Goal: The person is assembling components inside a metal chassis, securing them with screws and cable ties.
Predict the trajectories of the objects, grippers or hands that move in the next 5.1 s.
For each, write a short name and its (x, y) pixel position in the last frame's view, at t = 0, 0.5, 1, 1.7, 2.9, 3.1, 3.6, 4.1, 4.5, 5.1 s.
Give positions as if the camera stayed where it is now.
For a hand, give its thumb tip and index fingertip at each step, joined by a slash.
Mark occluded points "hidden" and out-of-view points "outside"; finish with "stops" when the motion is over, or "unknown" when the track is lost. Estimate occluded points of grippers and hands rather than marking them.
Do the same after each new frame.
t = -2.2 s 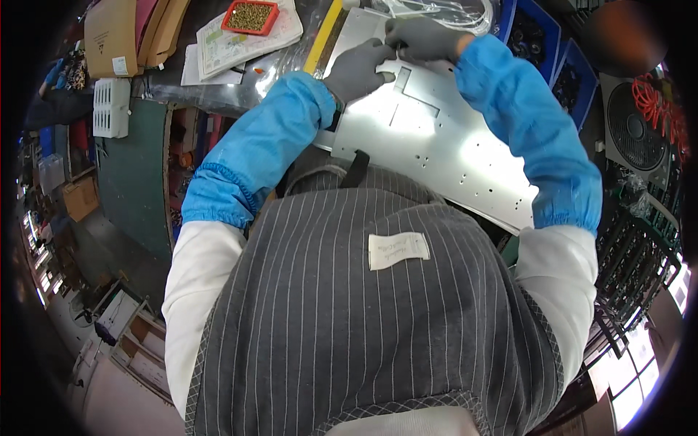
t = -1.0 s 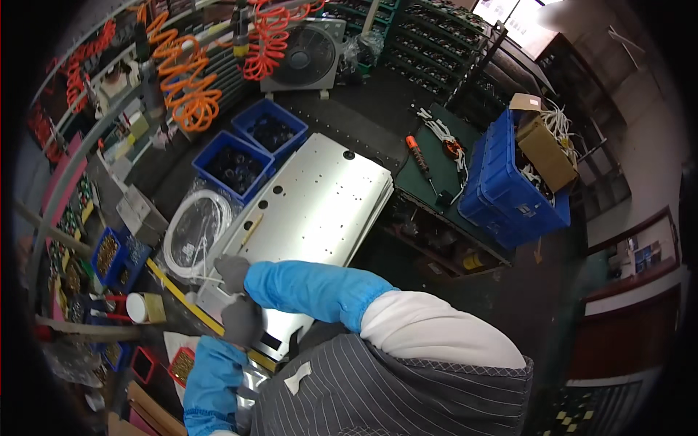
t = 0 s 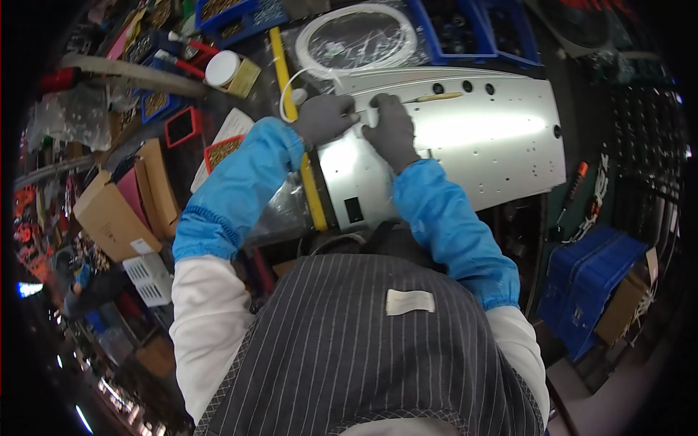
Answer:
white plastic edging strip: (288, 87) (295, 84) (289, 82) (301, 80) (297, 82) (297, 83) stops
left hand: (357, 118)/(348, 113) (357, 120)/(352, 120) (356, 117)/(353, 115) (360, 122)/(361, 121) (361, 120)/(358, 117) (362, 125)/(360, 125) (367, 119)/(363, 115) (356, 118)/(355, 107) (363, 115)/(360, 108) (366, 114)/(362, 108)

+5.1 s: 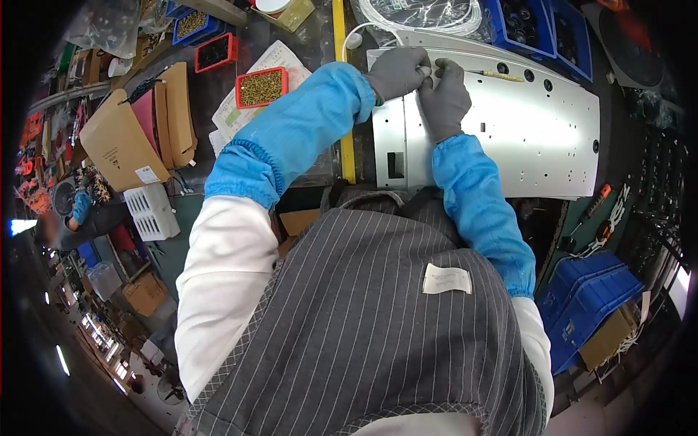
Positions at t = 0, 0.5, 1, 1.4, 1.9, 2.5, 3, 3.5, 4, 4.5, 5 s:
left hand: (428, 71)/(424, 65) (420, 69)/(419, 61) (422, 69)/(420, 61) (411, 69)/(415, 61) (413, 73)/(412, 67) (416, 76)/(414, 69) (418, 71)/(413, 68) (417, 78)/(414, 70) (420, 77)/(414, 71) (414, 74)/(415, 69) (414, 80)/(413, 74)

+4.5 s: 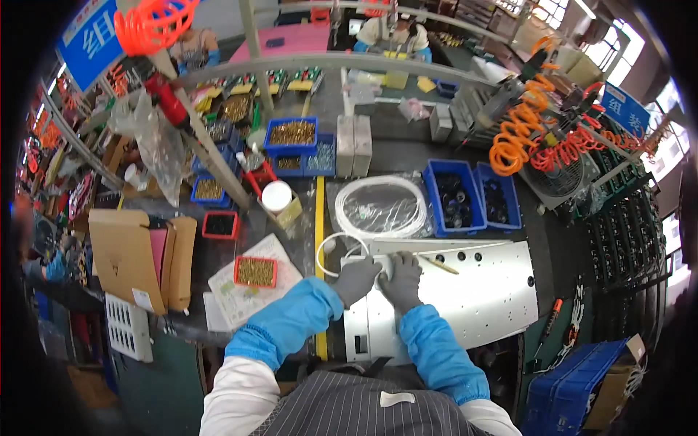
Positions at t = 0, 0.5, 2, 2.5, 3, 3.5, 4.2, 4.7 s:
white plastic edging strip: (328, 238) (332, 242) (338, 239) (341, 243) (338, 238) (339, 240) stops

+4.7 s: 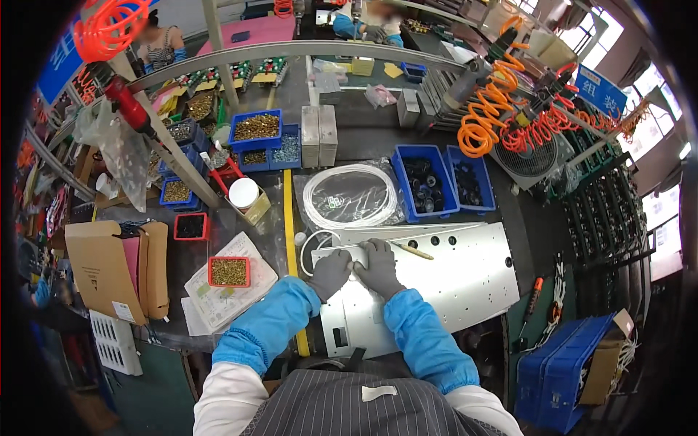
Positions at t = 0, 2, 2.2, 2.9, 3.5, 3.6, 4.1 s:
white plastic edging strip: (312, 237) (297, 242) (304, 256) (284, 257) (292, 251) stops
wooden-handled awl: (414, 251) (408, 238) (407, 240) (369, 242) (365, 246) (365, 247) (374, 253)
right hand: (357, 265)/(361, 245) (414, 247)/(411, 237) (410, 250)/(407, 235) (386, 239)/(372, 239) (376, 240)/(363, 242) (376, 240)/(364, 242) (379, 255)/(372, 252)

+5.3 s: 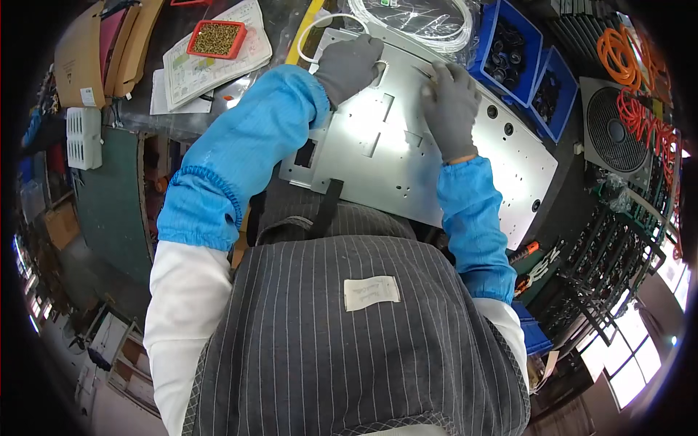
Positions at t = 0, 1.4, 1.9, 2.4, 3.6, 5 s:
white plastic edging strip: (318, 21) (313, 20) (310, 19) (298, 23) (338, 18) (307, 16)
silver metal chassis panel: (423, 147) (423, 147) (423, 147) (423, 147) (456, 158) (428, 134)
wooden-handled awl: (430, 76) (439, 15) stops
black scissors: hidden hidden hidden hidden (515, 192) (410, 102)
left hand: (381, 65)/(374, 52) (378, 68)/(372, 60) (377, 67)/(367, 61) (379, 66)/(376, 55) (350, 64)/(338, 47) (376, 74)/(371, 65)
right hand: (427, 86)/(431, 65) (392, 68)/(402, 45) (385, 65)/(398, 45) (395, 128)/(397, 113) (512, 199)/(511, 194) (404, 100)/(393, 108)

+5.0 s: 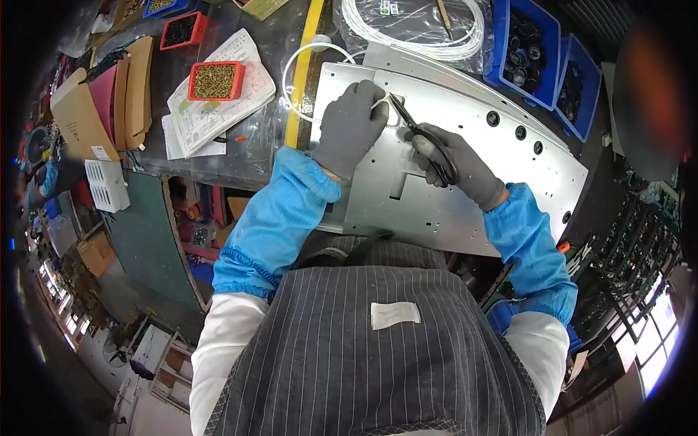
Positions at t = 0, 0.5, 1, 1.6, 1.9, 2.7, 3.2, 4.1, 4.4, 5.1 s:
white plastic edging strip: (297, 52) (298, 47) (299, 46) (303, 46) (299, 45) (308, 37) (312, 44) (291, 55) stops
silver metal chassis panel: (447, 169) (447, 169) (447, 169) (447, 169) (447, 169) (444, 171) (440, 167) (436, 162) stops
black scissors: (423, 140) (423, 137) (422, 138) (418, 140) (414, 148) (448, 212) stops
left hand: (385, 105)/(377, 96) (385, 104)/(377, 96) (386, 103)/(377, 96) (386, 101)/(378, 95) (386, 95)/(377, 90) (398, 64)/(397, 49) (379, 68)/(373, 62) (372, 69)/(375, 83) (372, 67)/(379, 82) (380, 71)/(381, 82)
right hand: (417, 137)/(407, 141) (419, 141)/(409, 144) (417, 140)/(406, 143) (403, 143)/(401, 150) (400, 140)/(399, 149) (400, 84)/(411, 77) (401, 84)/(401, 71) (395, 92)/(396, 71) (395, 88)/(400, 61) (401, 82)/(397, 60)

